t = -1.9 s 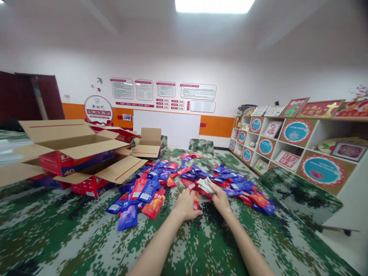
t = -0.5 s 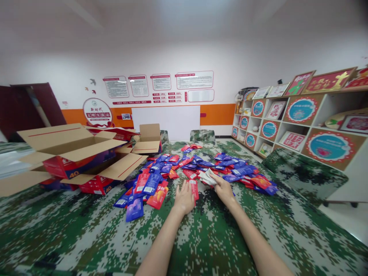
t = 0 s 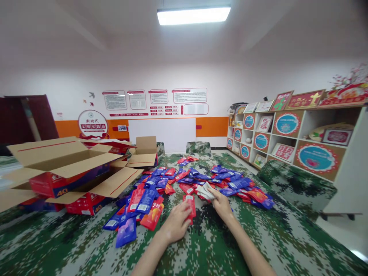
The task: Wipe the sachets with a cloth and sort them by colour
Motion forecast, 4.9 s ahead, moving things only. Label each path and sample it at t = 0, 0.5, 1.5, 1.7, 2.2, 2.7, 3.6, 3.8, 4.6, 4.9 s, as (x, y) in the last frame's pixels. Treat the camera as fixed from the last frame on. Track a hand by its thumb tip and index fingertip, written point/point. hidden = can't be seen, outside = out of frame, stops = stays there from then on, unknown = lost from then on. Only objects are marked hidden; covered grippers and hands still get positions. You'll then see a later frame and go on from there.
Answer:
white cloth: (205, 192) (201, 193) (182, 196) (182, 197) (182, 204) (190, 191) (205, 200) (206, 200) (203, 201) (202, 201)
red sachet: (190, 207) (189, 209) (188, 212) (187, 212) (189, 216) (188, 207) (186, 205) (183, 198) (166, 168) (168, 171)
right hand: (216, 200)/(207, 188) (210, 201)/(200, 190) (187, 197)/(182, 193) (189, 201)/(182, 195) (188, 207)/(182, 198) (199, 197)/(189, 188) (219, 207)/(207, 196) (219, 206)/(207, 196) unknown

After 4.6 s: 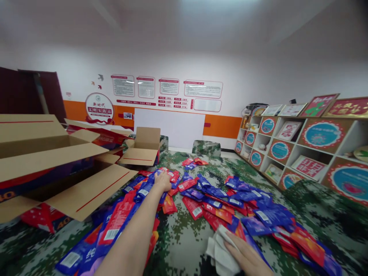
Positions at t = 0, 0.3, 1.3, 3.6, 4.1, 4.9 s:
white cloth: (224, 252) (223, 252) (230, 257) (185, 269) (188, 228) (222, 246)
blue sachet: hidden hidden hidden (198, 257) (198, 274) (195, 244)
left hand: (170, 184)/(171, 179) (171, 185)/(171, 178) (198, 193)/(201, 195) outside outside (191, 254)/(198, 225)

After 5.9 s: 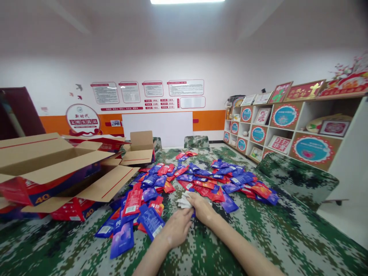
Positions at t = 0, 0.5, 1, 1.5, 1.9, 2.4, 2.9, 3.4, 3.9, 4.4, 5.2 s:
white cloth: (185, 201) (184, 199) (183, 199) (195, 191) (201, 198) (200, 199) (197, 200) (199, 200) (211, 190) (210, 191) (207, 190)
blue sachet: (193, 214) (193, 214) (193, 215) (192, 207) (189, 197) (163, 167) (160, 164) hidden hidden hidden hidden
blue sachet: hidden hidden hidden hidden hidden hidden hidden (191, 173) (188, 186) (195, 209) (195, 206)
left hand: (191, 225)/(197, 211) (191, 225)/(197, 213) (190, 225)/(197, 211) (197, 221)/(191, 205) (188, 216)/(191, 202) (161, 169)/(164, 166) (162, 168)/(163, 167) (191, 183)/(194, 179) (184, 181)/(186, 173) (192, 204)/(192, 192) (201, 237)/(204, 215)
right hand: (193, 206)/(184, 198) (192, 203)/(182, 196) (190, 201)/(183, 195) (208, 199)/(195, 188) (215, 206)/(202, 194) (215, 205)/(203, 194) (209, 205)/(199, 196) (214, 205)/(202, 196) (222, 198)/(212, 187) (220, 200)/(211, 188) (216, 201)/(206, 189)

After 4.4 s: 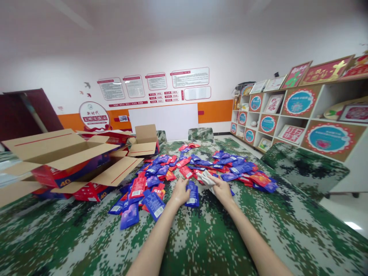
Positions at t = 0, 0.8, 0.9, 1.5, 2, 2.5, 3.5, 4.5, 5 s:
white cloth: (206, 179) (203, 178) (193, 185) (181, 190) (182, 183) (181, 189) (209, 183) (195, 183) (182, 185)
left hand: (189, 189)/(190, 179) (195, 216)/(198, 198) (195, 217)/(197, 198) (191, 215)/(195, 199) (192, 217)/(194, 200) (191, 215)/(194, 199) (198, 204)/(194, 179) (192, 209)/(197, 196) (190, 212)/(194, 196)
right hand: (215, 186)/(207, 176) (210, 187)/(202, 177) (204, 191)/(194, 182) (188, 190)/(180, 186) (193, 187)/(180, 183) (187, 188)/(180, 183) (220, 187)/(210, 179) (207, 187)/(195, 179) (187, 188)/(181, 183)

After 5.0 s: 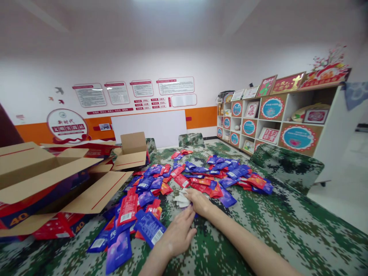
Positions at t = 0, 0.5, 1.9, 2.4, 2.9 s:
white cloth: (182, 199) (184, 209) (200, 209) (201, 212) (198, 213)
blue sachet: (194, 214) (188, 196) (184, 207) (192, 219) (190, 217)
left hand: (196, 232)/(199, 211) (197, 234)/(199, 214) (197, 221)/(196, 214) (201, 234)/(203, 222) (197, 235)/(201, 224)
right hand: (189, 201)/(181, 197) (191, 208)/(182, 207) (214, 211)/(200, 205) (210, 214)/(199, 209) (208, 214)/(198, 209)

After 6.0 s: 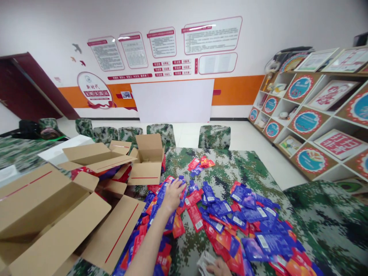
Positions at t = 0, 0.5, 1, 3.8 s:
white cloth: hidden hidden (203, 268) (189, 245)
left hand: (178, 195)/(187, 186) (177, 190)/(180, 184) (183, 200)/(186, 187) outside

